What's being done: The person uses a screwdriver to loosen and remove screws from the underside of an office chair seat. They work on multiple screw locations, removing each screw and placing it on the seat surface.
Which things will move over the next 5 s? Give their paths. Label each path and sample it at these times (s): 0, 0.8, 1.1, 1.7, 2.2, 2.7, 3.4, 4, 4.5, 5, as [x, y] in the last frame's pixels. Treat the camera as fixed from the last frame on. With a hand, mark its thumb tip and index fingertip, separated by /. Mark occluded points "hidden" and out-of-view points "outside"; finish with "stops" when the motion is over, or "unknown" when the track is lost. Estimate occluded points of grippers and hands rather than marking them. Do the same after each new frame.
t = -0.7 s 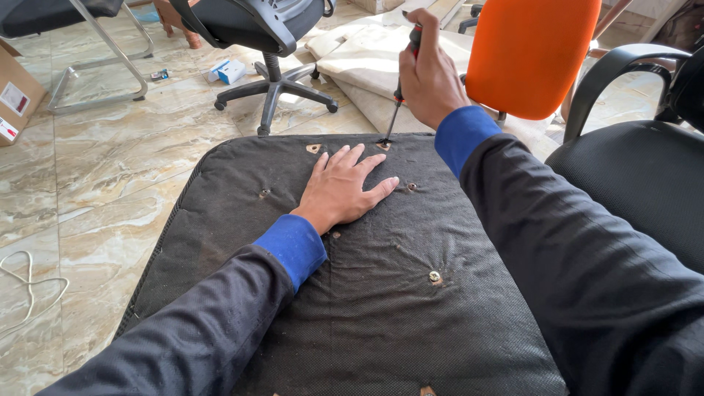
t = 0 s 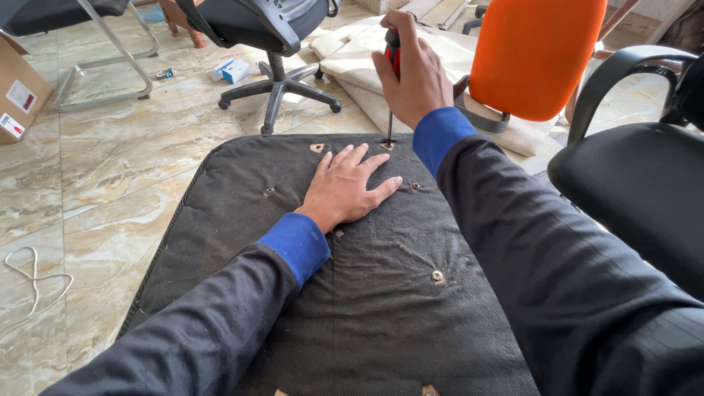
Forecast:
red and black screwdriver: [392, 77] [407, 78] [411, 80] [407, 77] [397, 80] [394, 86] [398, 80] [407, 83] stops
right hand: [377, 54]/[387, 23] [399, 48]/[412, 21] [405, 71]/[416, 27] [402, 62]/[413, 17] [389, 68]/[399, 26] [379, 67]/[397, 34] [392, 70]/[399, 20] [407, 56]/[417, 20] [412, 58]/[427, 20] [406, 69]/[417, 24]

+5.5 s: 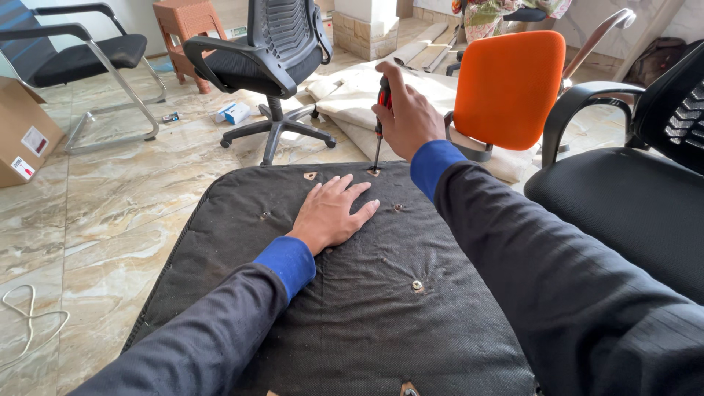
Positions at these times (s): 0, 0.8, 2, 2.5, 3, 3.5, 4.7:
left hand: [376, 205]/[364, 182] [374, 205]/[363, 183] [375, 206]/[365, 184] [375, 206]/[364, 183] [373, 205]/[363, 183] [374, 205]/[363, 183] [363, 196]/[344, 174]
right hand: [379, 110]/[385, 71] [369, 117]/[374, 74] [380, 110]/[390, 72] [384, 105]/[392, 62] [383, 112]/[390, 68] [372, 110]/[379, 68] [450, 137]/[444, 148]

